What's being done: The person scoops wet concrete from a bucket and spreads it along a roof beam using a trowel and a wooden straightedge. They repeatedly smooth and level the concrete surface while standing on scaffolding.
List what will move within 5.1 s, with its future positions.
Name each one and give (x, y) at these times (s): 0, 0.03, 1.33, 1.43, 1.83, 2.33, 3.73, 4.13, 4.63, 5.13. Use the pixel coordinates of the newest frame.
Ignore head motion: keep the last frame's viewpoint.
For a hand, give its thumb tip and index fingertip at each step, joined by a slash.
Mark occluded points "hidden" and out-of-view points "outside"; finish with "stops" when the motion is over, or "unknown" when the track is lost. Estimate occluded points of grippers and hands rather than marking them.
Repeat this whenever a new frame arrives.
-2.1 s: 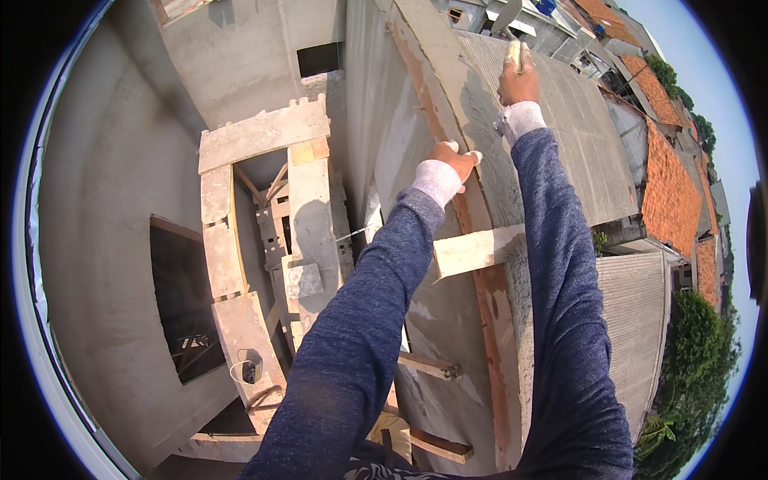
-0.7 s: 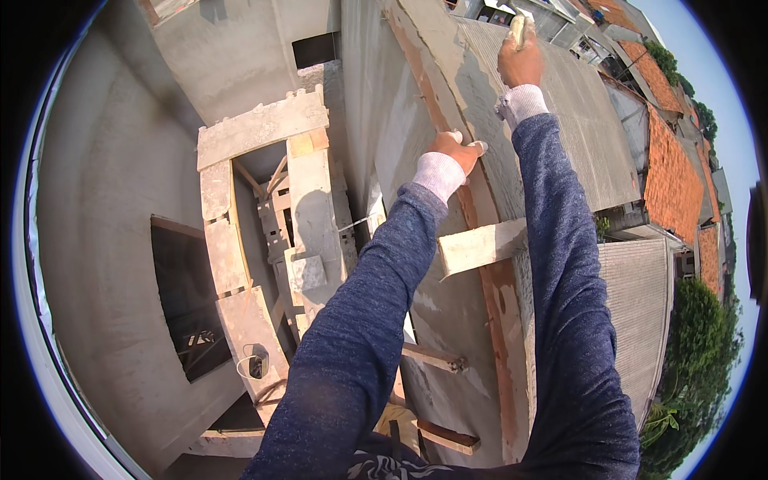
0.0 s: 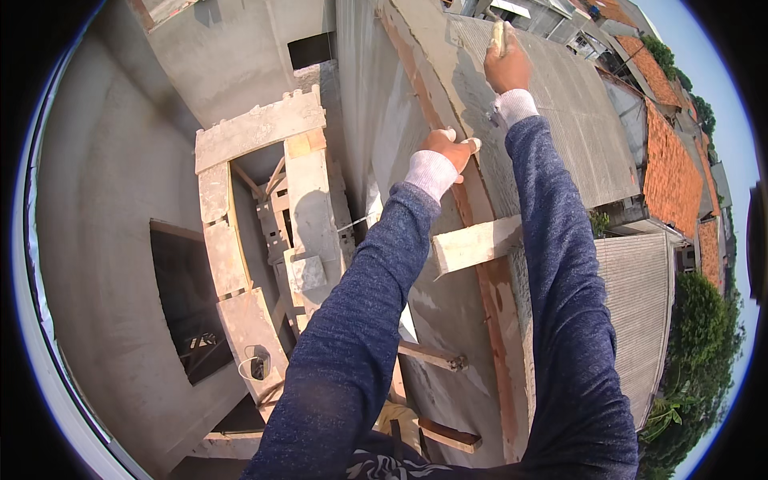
metal trowel with wooden handle: (499, 19) (483, 22) (477, 50) (472, 55) (474, 60) (474, 45) (511, 33) (502, 28) (484, 18) (479, 34)
right hand: (492, 43)/(506, 28) (489, 48)/(502, 34) (505, 71)/(506, 58) (505, 79)/(505, 65) (506, 87)/(508, 69) (494, 64)/(500, 62) (506, 61)/(519, 53) (501, 57)/(510, 39) (499, 56)/(501, 31) (494, 59)/(503, 38)

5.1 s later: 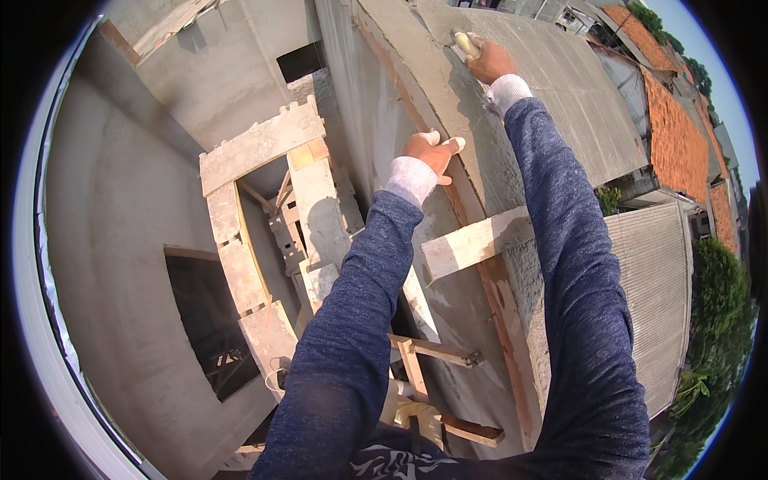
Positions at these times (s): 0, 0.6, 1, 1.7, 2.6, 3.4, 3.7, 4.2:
metal trowel with wooden handle: (450, 31) (438, 40) (456, 33) (467, 18) (449, 17) (446, 17) (455, 18) (665, 197)
left hand: (458, 146)/(431, 140) (458, 146)/(430, 140) (458, 146)/(430, 141) (459, 146)/(429, 140) (462, 146)/(430, 139) (462, 145)/(430, 139) (460, 146)/(432, 140) (423, 116)/(411, 119)
right hand: (469, 54)/(475, 31) (466, 52)/(472, 32) (473, 56)/(478, 35) (467, 48)/(475, 25) (471, 64)/(470, 37) (469, 63)/(464, 35) (482, 63)/(478, 35) (652, 276)/(668, 228)

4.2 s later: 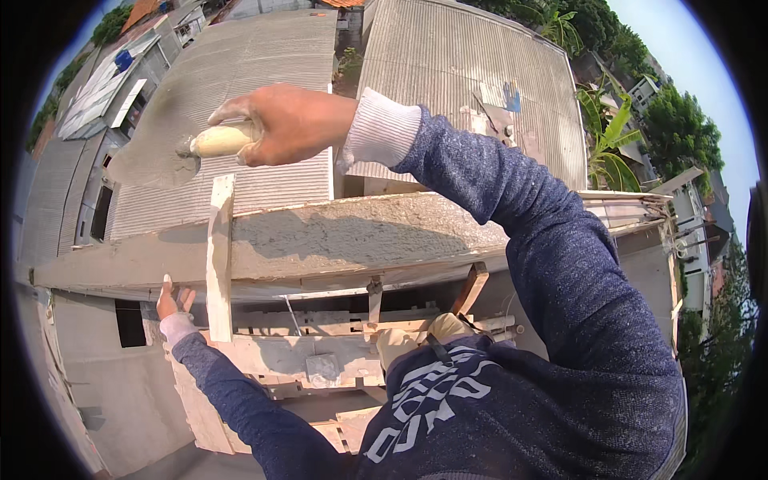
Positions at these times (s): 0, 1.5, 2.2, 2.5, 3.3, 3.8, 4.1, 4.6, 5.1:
metal trowel with wooden handle: (178, 150) (523, 167) (478, 148) (474, 149) (493, 164) (505, 166) (519, 169) (603, 203) (618, 264)
wooden straightedge board: (220, 254) (96, 268) (106, 259) (122, 253) (111, 251) (156, 243) (246, 233) (516, 207) (467, 200)
left hand: (165, 277)/(170, 281) (110, 299)/(103, 297) (118, 296)/(111, 284) (133, 296)/(126, 279) (120, 290)/(112, 282) (166, 293)/(156, 283) (237, 290)/(227, 272) (405, 276)/(395, 249) (362, 259)/(348, 235)
right hand: (247, 158)/(223, 123) (534, 213)/(537, 200) (507, 202)/(510, 185) (503, 202)/(507, 187) (519, 216)/(523, 199) (526, 220)/(528, 206) (536, 226)/(538, 210) (606, 251)/(610, 237) (627, 297)/(633, 279)

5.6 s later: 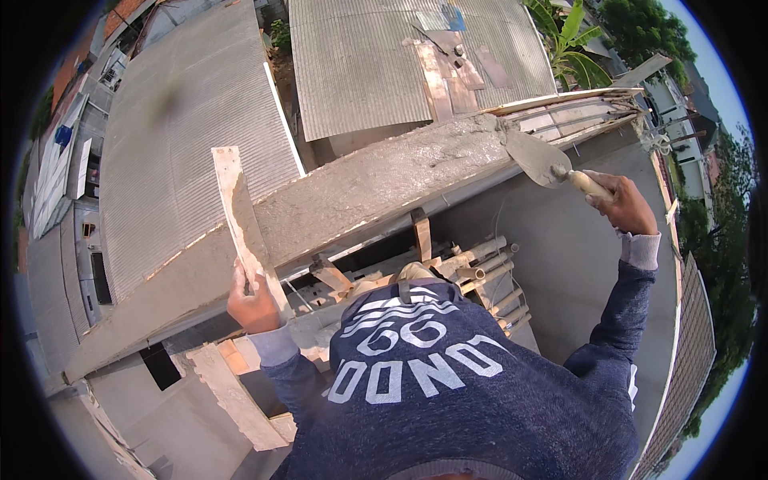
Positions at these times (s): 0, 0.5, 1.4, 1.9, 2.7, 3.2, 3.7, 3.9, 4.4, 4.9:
metal trowel with wooden handle: (554, 172) (538, 187) (89, 306) (83, 283) (388, 55) (429, 65) (392, 71) (374, 76) (345, 99) (338, 105)
wooden straightedge board: (244, 230) (229, 224) (281, 405) (255, 405) (157, 365) (113, 324) (108, 342) (103, 343) (114, 324) (107, 335)
left hand: (256, 271)/(239, 257) (255, 272)/(235, 262) (318, 404)/(306, 413) (292, 402)/(284, 408) (184, 366)/(177, 373) (134, 347)/(132, 347) (124, 358)/(124, 359) (119, 361)/(118, 361) (133, 360)/(124, 352) (127, 359)/(120, 358)
right hand: (590, 198)/(585, 170) (566, 221)/(560, 196) (123, 293)/(102, 287) (114, 274)/(101, 248) (454, 111)/(441, 82) (470, 121)/(468, 107) (454, 131)/(445, 114) (437, 127)/(437, 106) (390, 135)/(396, 110) (385, 140)/(391, 114)

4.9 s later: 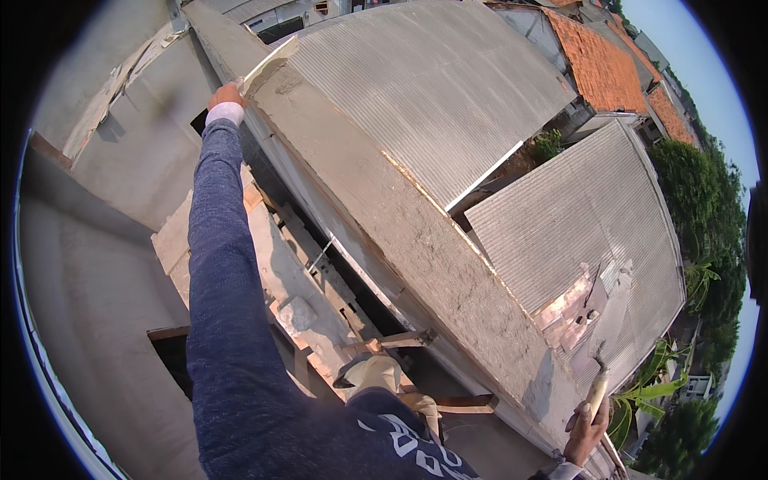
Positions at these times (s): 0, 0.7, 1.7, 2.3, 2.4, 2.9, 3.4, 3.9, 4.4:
metal trowel with wooden handle: (602, 349) (599, 347) (595, 345) (592, 349) (593, 348) (594, 337) (594, 337) (581, 331) (595, 330)
wooden straightedge board: (266, 65) (277, 67) (310, 100) (262, 60) (269, 63) (312, 104) (255, 58) (261, 56) (288, 79)
left hand: (241, 100)/(239, 88) (248, 104)/(252, 89) (265, 132)/(273, 113) (239, 91)/(234, 88) (241, 94)/(235, 89) (266, 139)/(274, 121) (232, 95)/(232, 77) (235, 86)/(232, 81) (252, 113)/(249, 106)
right hand: (591, 404)/(599, 388) (588, 402)/(596, 388) (583, 399)/(593, 384) (582, 403)/(591, 390) (582, 402)/(591, 389) (584, 393)/(594, 378) (584, 394)/(592, 381) (575, 387)/(588, 373) (584, 391)/(597, 373)

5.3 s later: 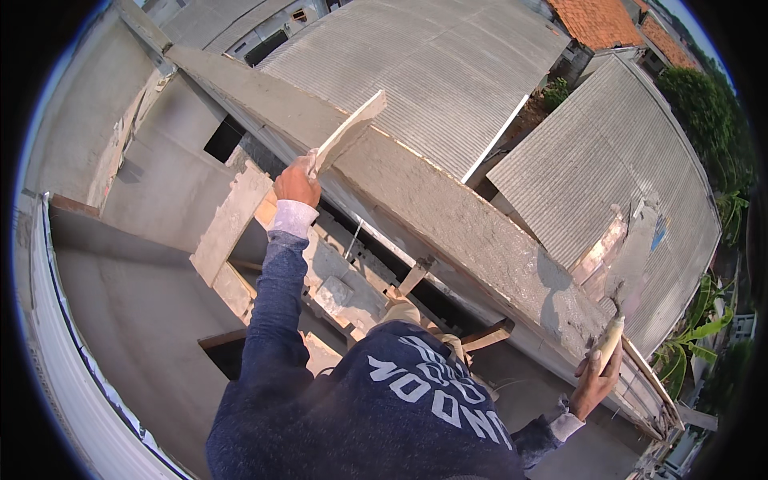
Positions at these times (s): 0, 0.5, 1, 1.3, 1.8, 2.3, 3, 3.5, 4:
metal trowel with wooden handle: (623, 294) (623, 310) (618, 297) (613, 298) (611, 316) (626, 349) (607, 418) (569, 382) (571, 375)
wooden straightedge board: (344, 133) (336, 129) (435, 189) (500, 236) (450, 212) (461, 230) (523, 282) (523, 282) hidden
left hand: (305, 172)/(309, 151) (306, 168)/(307, 154) (391, 235)/(396, 206) (445, 275)/(457, 243) (411, 229)/(413, 206) (416, 231)/(415, 200) (522, 306)/(564, 251) (526, 291)/(564, 239) (528, 284)/(563, 236)
right hand: (599, 348)/(615, 332) (600, 364)/(613, 346) (595, 357)/(610, 338) (590, 357)/(606, 338) (585, 367)/(601, 350) (588, 387)/(607, 378) (568, 414)/(568, 416) (516, 391)/(524, 396) (513, 383)/(520, 389)

